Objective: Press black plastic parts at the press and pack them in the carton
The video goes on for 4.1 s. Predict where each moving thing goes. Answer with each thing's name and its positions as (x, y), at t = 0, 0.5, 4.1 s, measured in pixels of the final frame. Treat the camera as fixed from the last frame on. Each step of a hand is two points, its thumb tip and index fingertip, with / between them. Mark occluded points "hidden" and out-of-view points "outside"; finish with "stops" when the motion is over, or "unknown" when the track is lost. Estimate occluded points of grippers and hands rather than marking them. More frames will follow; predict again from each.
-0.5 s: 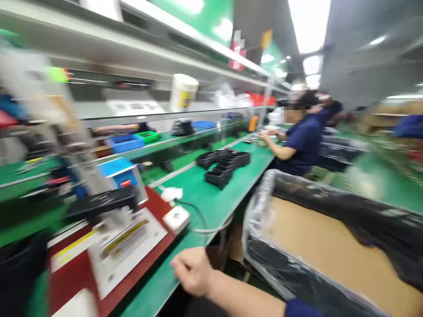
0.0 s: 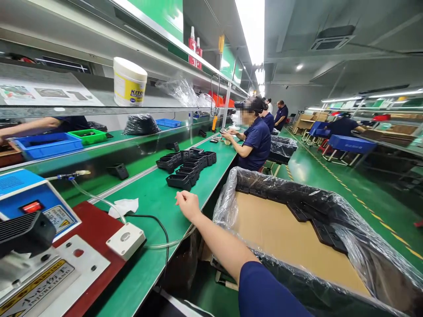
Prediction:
right hand: (175, 194)/(173, 207) (171, 200)/(174, 207) (301, 223)/(305, 219)

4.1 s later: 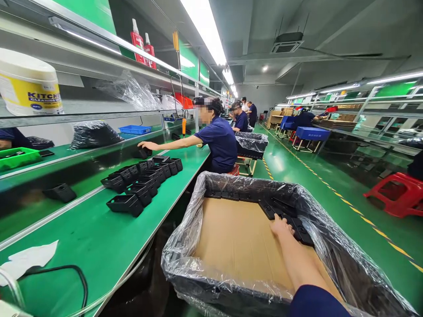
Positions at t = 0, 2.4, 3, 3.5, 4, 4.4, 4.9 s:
hollow black plastic housing: hidden hidden (227, 215) outside hidden hidden hidden
right hand: (272, 222)/(276, 217) (246, 207)/(249, 204) (227, 217)/(228, 214) outside unknown

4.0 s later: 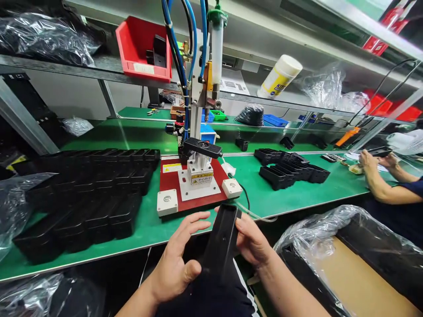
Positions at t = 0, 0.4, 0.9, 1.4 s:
hollow black plastic housing: (220, 245) (213, 259) (208, 160) (206, 144)
left hand: (202, 268)/(211, 225) (208, 236)/(207, 232) (192, 141)/(196, 146) (195, 130)/(197, 135)
right hand: (235, 221)/(222, 216) (219, 238)/(200, 245) (208, 174)/(215, 151) (209, 144)/(208, 135)

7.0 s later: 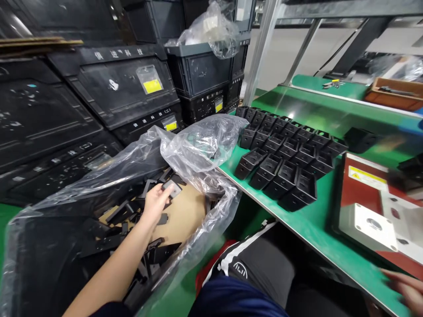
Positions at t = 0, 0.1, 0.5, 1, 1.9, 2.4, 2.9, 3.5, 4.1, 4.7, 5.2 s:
L-shaped black plastic part: (172, 189) (177, 199) (286, 280) (306, 306) (330, 294) (325, 300) outside outside (331, 309) outside outside
left hand: (175, 184)/(173, 189) (179, 196)/(179, 194) (259, 235)/(271, 244) (290, 260)/(292, 266) (311, 276)/(327, 270) (326, 312)/(332, 279) outside outside (325, 253)/(329, 270) (323, 258)/(342, 282) outside/(364, 302)

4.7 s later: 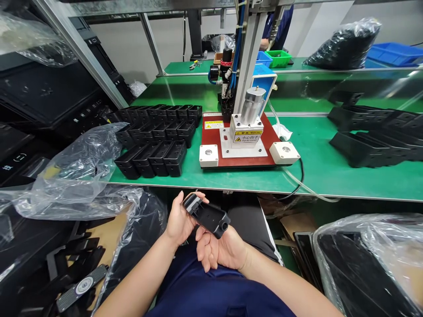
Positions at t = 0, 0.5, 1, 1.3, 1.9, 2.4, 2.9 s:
L-shaped black plastic part: (206, 216) (207, 229) (200, 240) (219, 233) (231, 247) (240, 193) (256, 87)
left hand: (185, 191)/(202, 195) (202, 218)/(204, 198) (208, 221)/(214, 207) (216, 219)/(217, 208) (234, 226)/(227, 208) (246, 214)/(237, 183) (253, 74)/(247, 74)
right hand: (208, 218)/(196, 239) (208, 232)/(197, 258) (213, 247)/(200, 265) (216, 248)/(208, 258) (236, 216)/(229, 220) (259, 179)/(252, 172) unknown

